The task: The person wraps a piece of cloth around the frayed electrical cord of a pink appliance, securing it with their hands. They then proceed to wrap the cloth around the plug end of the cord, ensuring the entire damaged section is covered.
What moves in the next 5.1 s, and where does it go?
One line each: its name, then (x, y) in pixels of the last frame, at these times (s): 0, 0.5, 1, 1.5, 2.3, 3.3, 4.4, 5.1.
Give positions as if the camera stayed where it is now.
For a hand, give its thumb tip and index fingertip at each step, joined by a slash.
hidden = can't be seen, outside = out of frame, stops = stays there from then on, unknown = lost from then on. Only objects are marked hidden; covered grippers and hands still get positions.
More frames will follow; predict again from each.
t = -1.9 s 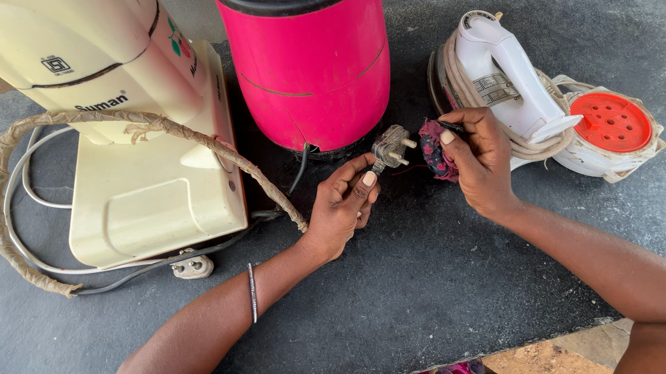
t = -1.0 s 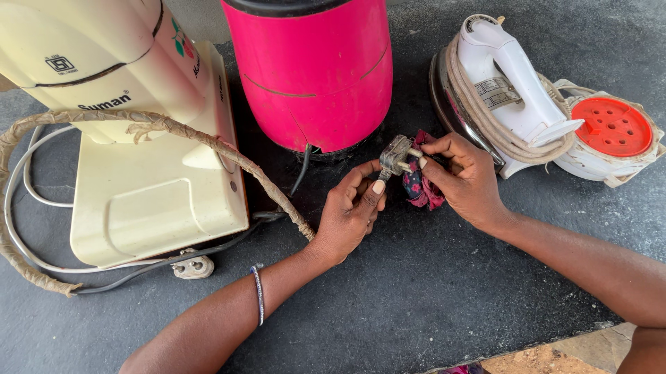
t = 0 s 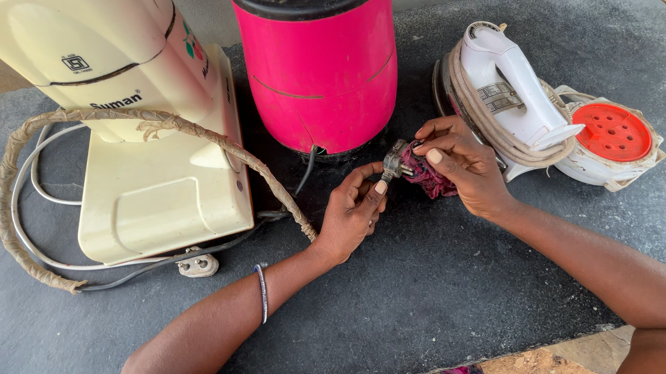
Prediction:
dark grey three-pin plug on a taped cord: (396, 160) (394, 165) (400, 164) (405, 172) (401, 166) (416, 137) stops
pink and navy patterned cloth: (428, 173) (419, 180) (433, 175) (435, 180) (429, 171) (449, 169) (437, 182) (437, 178)
left hand: (384, 184)/(385, 166) (383, 187)/(384, 172) (386, 188)/(388, 170) (396, 197)/(390, 171) (397, 194)/(382, 162) (412, 156)/(408, 135) (406, 158)/(399, 136) (407, 158)/(401, 135)
right hand: (433, 156)/(421, 153) (417, 165)/(420, 153) (429, 153)/(426, 135) (428, 164)/(418, 151) (424, 175)/(418, 159) (439, 136)/(437, 126) (420, 164)/(423, 156) (424, 155)/(428, 148)

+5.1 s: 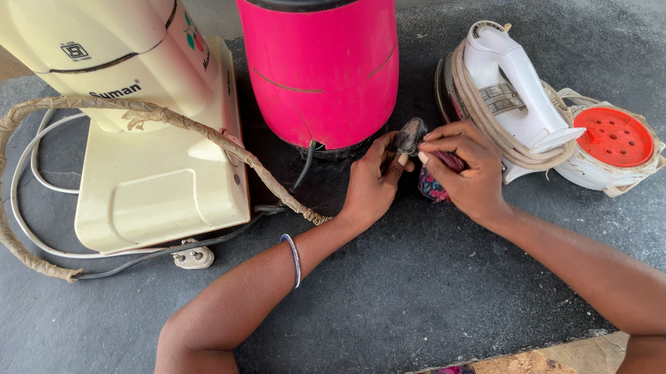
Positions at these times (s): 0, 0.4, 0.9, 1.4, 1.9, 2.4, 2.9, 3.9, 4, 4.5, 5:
pink and navy patterned cloth: (435, 179) (443, 170) (433, 179) (438, 173) (424, 178) (433, 176) (423, 180) (431, 143) (431, 143) (433, 143) (433, 174)
right hand: (423, 156)/(426, 148) (435, 137)/(438, 128) (418, 159)/(421, 149) (429, 146)/(430, 137) (411, 180)/(400, 164) (423, 153)/(423, 144) (414, 172)/(407, 161) (408, 177)/(405, 165) (406, 177)/(405, 167) (408, 174)/(407, 166) (430, 143)/(433, 137)

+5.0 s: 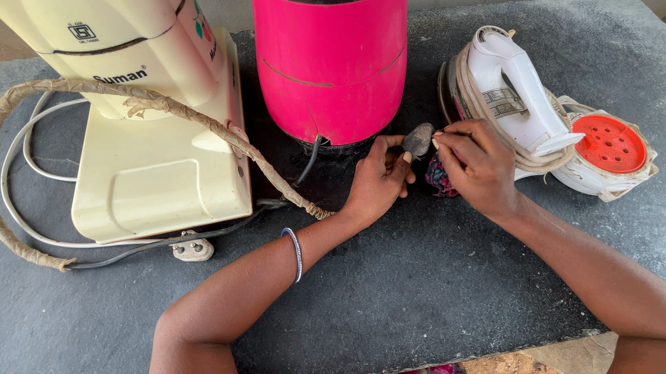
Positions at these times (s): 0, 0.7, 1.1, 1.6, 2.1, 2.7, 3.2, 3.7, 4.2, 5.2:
pink and navy patterned cloth: (439, 176) (431, 180) (442, 174) (446, 168) (450, 166) (450, 172) (452, 165) (438, 170) stops
left hand: (410, 155)/(405, 145) (413, 159)/(403, 142) (415, 160)/(408, 141) (413, 160)/(406, 137) (412, 159)/(414, 140) (413, 157)/(420, 143) (416, 159)/(417, 142) (412, 158)/(409, 139) (409, 158)/(402, 138) (412, 159)/(403, 138)
right hand: (437, 145)/(441, 139) (425, 162)/(424, 153) (440, 141)/(439, 133) (444, 136)/(443, 127) (449, 131)/(449, 122) (449, 140)/(448, 127) (454, 136)/(458, 121) (442, 152)/(437, 148) stops

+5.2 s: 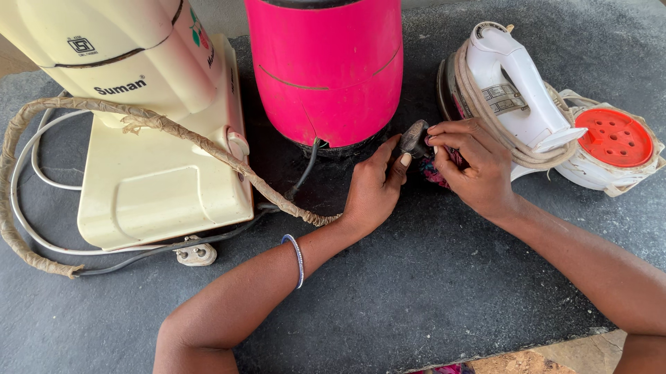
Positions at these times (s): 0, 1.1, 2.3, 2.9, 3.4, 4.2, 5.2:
dark grey three-pin plug on a taped cord: (415, 138) (420, 141) (410, 133) (426, 145) (415, 139) (425, 151) (416, 143)
pink and navy patterned cloth: (436, 169) (455, 159) (439, 180) (452, 176) (439, 182) (452, 169) (444, 168)
left hand: (409, 157)/(401, 136) (418, 165)/(401, 140) (391, 137)/(394, 164) (413, 153)/(404, 173) (393, 136)/(405, 165) (403, 146)/(414, 169) (396, 139)/(407, 166)
right hand: (438, 146)/(435, 141) (460, 125)/(460, 110) (429, 160)/(431, 150) (449, 142)/(453, 132) (434, 157)/(438, 148) (455, 136)/(459, 127) (449, 142)/(453, 130)

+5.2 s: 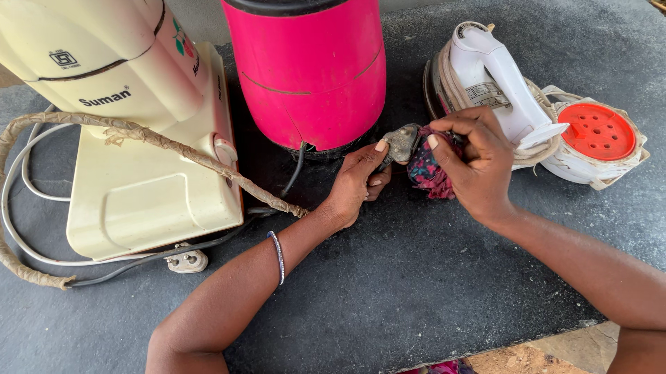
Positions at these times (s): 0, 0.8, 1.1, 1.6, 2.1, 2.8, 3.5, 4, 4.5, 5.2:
pink and navy patterned cloth: (429, 167) (423, 173) (416, 183) (423, 174) (419, 175) (408, 188) (409, 190) (410, 188) (409, 188) (417, 179)
left hand: (381, 140)/(394, 167) (380, 141)/(389, 166) (373, 137)/(390, 161) (385, 143)/(396, 165) (379, 141)/(389, 161) (387, 148)/(383, 158) (396, 155)/(390, 164) (383, 140)/(382, 164) (389, 146)/(391, 169) (383, 143)/(387, 160)
right hand: (433, 141)/(436, 130) (427, 143)/(429, 135) (412, 161)/(412, 152) (428, 144)/(429, 135) (419, 148)/(420, 139) (400, 175)/(401, 164) (403, 166)/(418, 133) (398, 165)/(417, 129) (401, 164)/(419, 127) (414, 145)/(421, 131)

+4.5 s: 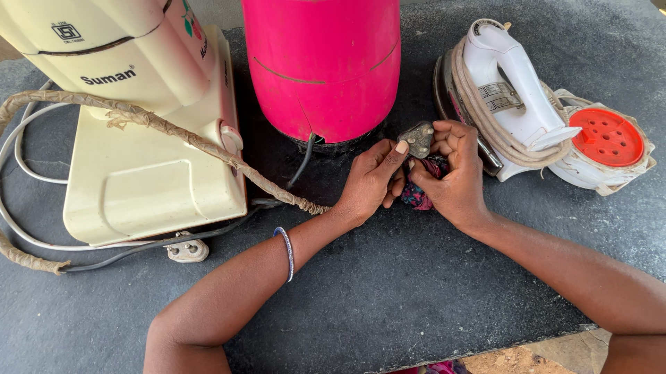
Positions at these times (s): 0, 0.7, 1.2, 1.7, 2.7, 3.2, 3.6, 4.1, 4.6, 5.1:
dark grey three-pin plug on a taped cord: (417, 139) (409, 135) (404, 131) (409, 131) (407, 131) (411, 133) (408, 133) (410, 135) stops
left hand: (403, 143)/(403, 167) (398, 139)/(399, 158) (398, 141)/(397, 150) (407, 151)/(400, 147) (404, 154)/(397, 143) (400, 155)/(400, 145) (400, 156)/(398, 145) (400, 161)/(397, 146) (402, 162)/(398, 141) (406, 160)/(400, 140)
right hand: (413, 162)/(436, 125) (428, 144)/(436, 130) (418, 160)/(421, 149) (432, 145)/(452, 120) (427, 157)/(451, 122) (428, 149)/(455, 122) (428, 149)/(445, 131) (421, 158)/(441, 130) (420, 155)/(443, 128) (425, 154)/(432, 139)

